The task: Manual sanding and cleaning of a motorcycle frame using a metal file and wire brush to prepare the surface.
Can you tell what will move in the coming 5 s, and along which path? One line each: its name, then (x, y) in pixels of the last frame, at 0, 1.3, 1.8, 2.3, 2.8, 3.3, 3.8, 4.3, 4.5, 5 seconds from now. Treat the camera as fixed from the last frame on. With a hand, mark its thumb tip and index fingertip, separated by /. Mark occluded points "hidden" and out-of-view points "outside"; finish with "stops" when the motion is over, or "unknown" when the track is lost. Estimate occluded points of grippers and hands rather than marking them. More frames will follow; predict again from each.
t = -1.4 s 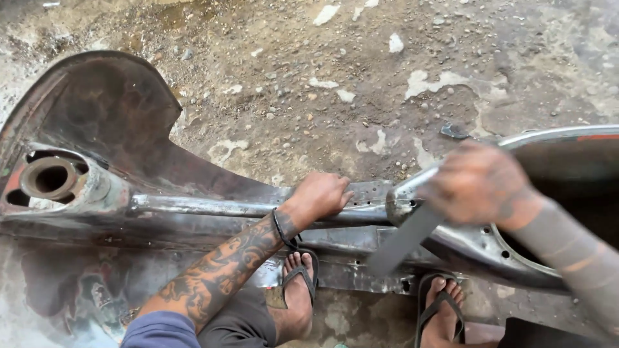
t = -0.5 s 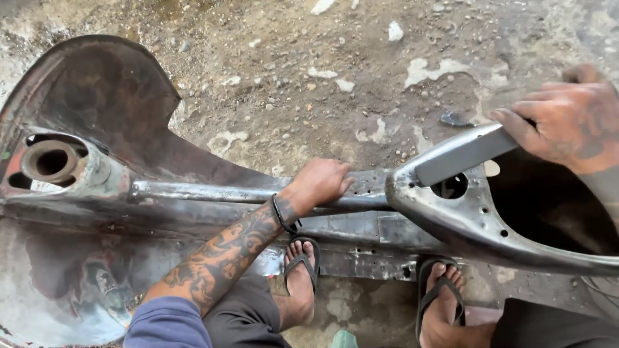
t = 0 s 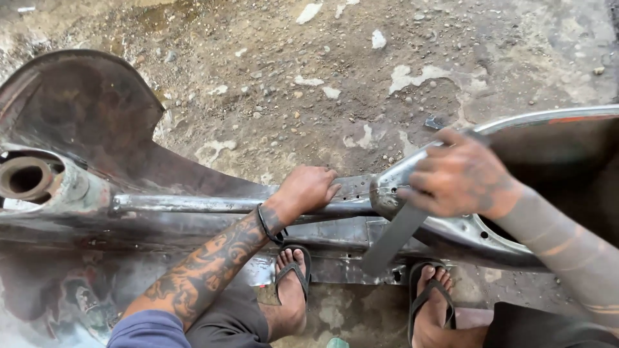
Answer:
long dark gray wire brush: (423, 201) (504, 120) (541, 125) (525, 132) (483, 146) (456, 206) (535, 267) (420, 265) (408, 239) (404, 236)
left hand: (344, 186)/(331, 187) (342, 188)/(334, 183) (342, 189)/(336, 181) (343, 189)/(335, 181) (340, 189)/(328, 190) (342, 189)/(330, 188) (356, 183)/(352, 175) (396, 229)/(384, 167) (396, 201)/(391, 171) (395, 200)/(392, 169)
right hand: (413, 172)/(433, 188) (498, 100)/(524, 124) (543, 98)/(573, 134) (511, 136)/(545, 147) (463, 166)/(504, 170) (447, 212)/(486, 200) (524, 333)/(536, 266) (421, 315)/(429, 269) (412, 294)/(417, 248) (406, 299)/(413, 245)

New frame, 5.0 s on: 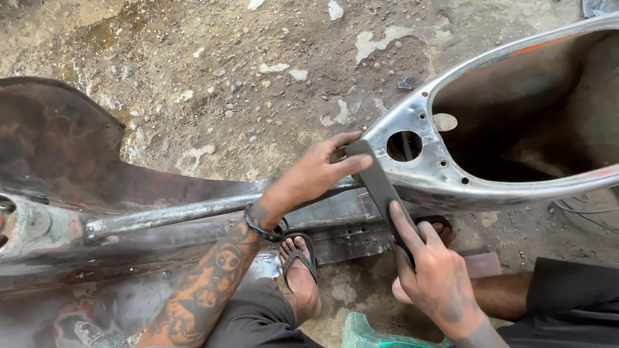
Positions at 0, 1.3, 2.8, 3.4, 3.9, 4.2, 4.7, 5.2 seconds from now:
long dark gray wire brush: (387, 198) (396, 217) (382, 184) (465, 207) (542, 229) (458, 250) (381, 202) (398, 223)
left hand: (368, 164)/(363, 135) (384, 177)/(368, 121) (371, 153)/(374, 133) (362, 139)/(369, 135) (373, 162)/(369, 137) (358, 188)/(353, 153) (369, 171)/(358, 138) (383, 191)/(358, 136)
right hand: (402, 259)/(398, 205) (406, 271)/(405, 225) (391, 244)/(393, 194) (472, 251)/(480, 188) (528, 271)/(561, 222) (458, 285)/(470, 240) (392, 244)/(397, 203) (404, 255)/(408, 219)

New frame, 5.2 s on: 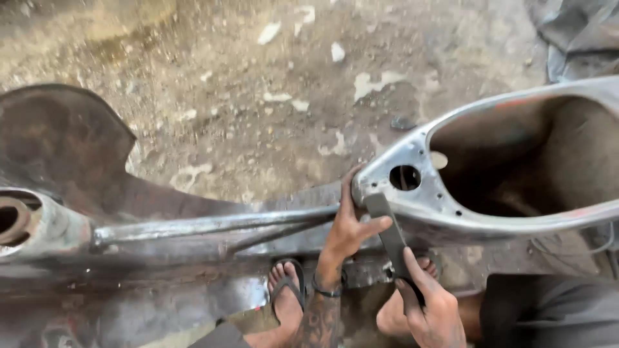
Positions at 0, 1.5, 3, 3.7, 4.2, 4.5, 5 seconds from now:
long dark gray wire brush: (395, 246) outside (411, 183) (414, 172) (430, 153) (441, 139) (411, 181)
left hand: (385, 214)/(362, 163) (374, 186)/(365, 173) (327, 224)/(320, 215) (332, 219)/(321, 211) (332, 219)/(320, 212) (330, 216)/(321, 214) (329, 217)/(320, 217)
right hand: (399, 278)/(404, 243) outside (396, 161)/(419, 164) (397, 162)/(415, 167) (401, 154)/(422, 162) (406, 135)/(432, 154) (381, 170)/(410, 179)

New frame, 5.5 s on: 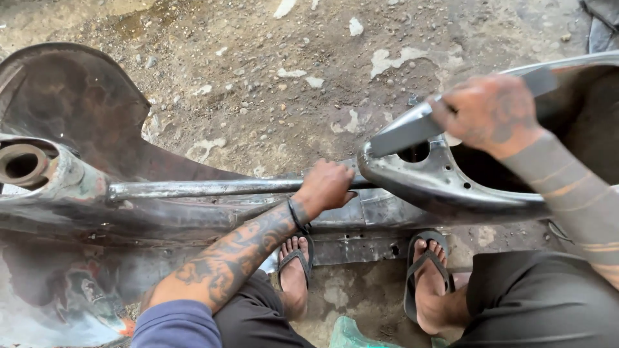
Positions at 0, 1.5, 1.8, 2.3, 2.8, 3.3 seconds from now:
long dark gray wire brush: (462, 112) (462, 117) (480, 107) (455, 133) (460, 135) (494, 106)
left hand: (358, 197)/(346, 184) (364, 197)/(356, 191) (365, 195)/(355, 190) (364, 194)/(355, 193) (363, 193)/(353, 192) (366, 191)/(358, 194)
right hand: (424, 108)/(458, 129) (436, 114)/(445, 120) (452, 96)/(466, 111) (439, 114)/(459, 132) (440, 112)/(452, 126) (478, 97)/(512, 92)

